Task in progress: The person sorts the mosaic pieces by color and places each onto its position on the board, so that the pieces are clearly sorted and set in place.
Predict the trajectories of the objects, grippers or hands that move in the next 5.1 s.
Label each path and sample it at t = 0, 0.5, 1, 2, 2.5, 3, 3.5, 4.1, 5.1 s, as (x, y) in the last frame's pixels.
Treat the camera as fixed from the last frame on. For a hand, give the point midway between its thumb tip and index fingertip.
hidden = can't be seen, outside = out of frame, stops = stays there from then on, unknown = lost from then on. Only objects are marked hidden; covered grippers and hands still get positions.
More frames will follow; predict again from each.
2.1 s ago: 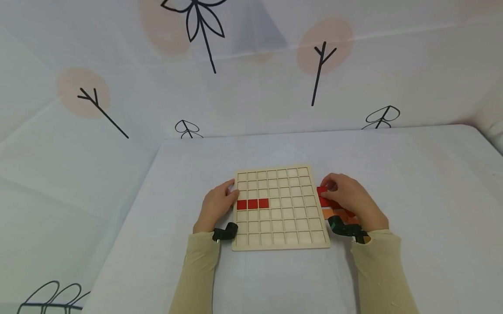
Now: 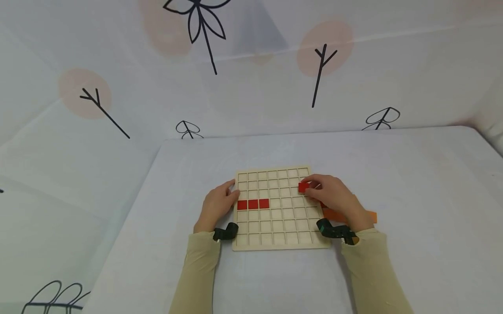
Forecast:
red square mosaic tile: (303, 187) (297, 191) (287, 195) (279, 199) stops
right hand: (311, 187) (304, 190) (295, 195) (286, 199) (282, 201) stops

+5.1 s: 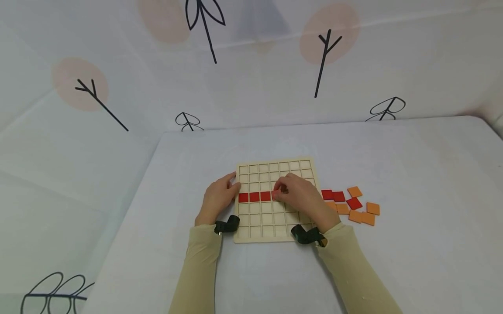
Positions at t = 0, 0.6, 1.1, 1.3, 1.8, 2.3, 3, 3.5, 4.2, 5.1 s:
red square mosaic tile: (339, 196) (339, 196) (339, 196) (339, 196) (339, 196) (339, 196) (339, 196) (338, 195) (338, 190) (338, 185)
right hand: (282, 195) (283, 196) (286, 190) (291, 188) (309, 182) (327, 182) (346, 193) (344, 197) (344, 193) (343, 189)

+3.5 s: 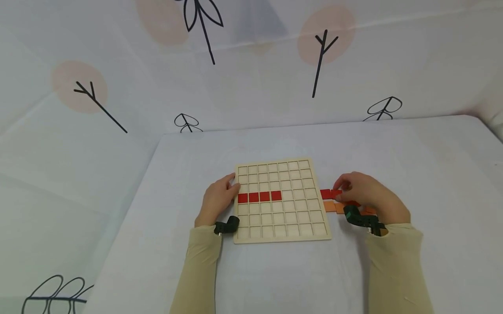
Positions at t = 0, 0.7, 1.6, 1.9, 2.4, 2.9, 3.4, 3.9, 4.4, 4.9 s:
red square mosaic tile: (336, 194) (336, 189) (336, 184) (334, 183) (328, 181) (314, 183) (301, 187) (294, 191) (290, 195) (287, 195)
right hand: (343, 196) (343, 192) (342, 188) (338, 186) (331, 184) (318, 186) (309, 188) (303, 192) (298, 196) (297, 196)

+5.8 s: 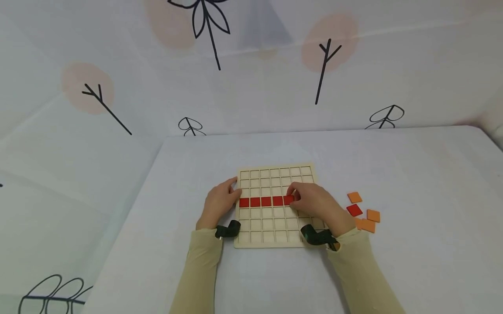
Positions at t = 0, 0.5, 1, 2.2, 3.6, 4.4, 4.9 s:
red square mosaic tile: (354, 210) (354, 210) (354, 210) hidden (351, 207) (347, 203) (348, 199)
right hand: (298, 202) (296, 201) (300, 195) (337, 195) (356, 209) (354, 205) (351, 205)

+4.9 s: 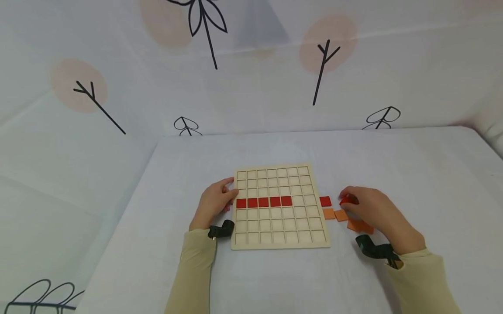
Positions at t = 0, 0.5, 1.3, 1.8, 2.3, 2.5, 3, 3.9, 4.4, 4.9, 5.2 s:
red square mosaic tile: (346, 200) (342, 192) (323, 191) (309, 193) (303, 198) (302, 199) stops
right hand: (349, 206) (345, 198) (331, 191) (319, 194) (313, 199) (313, 200) (312, 200) (309, 201) (310, 200) (312, 198) (315, 200)

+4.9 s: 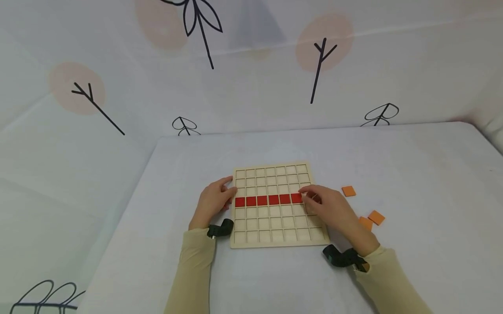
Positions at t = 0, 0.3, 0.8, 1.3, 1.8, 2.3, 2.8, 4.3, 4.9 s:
right hand: (309, 197) (312, 198) (323, 194) (331, 196) (332, 200) (333, 201) (331, 200) (322, 194) (321, 195)

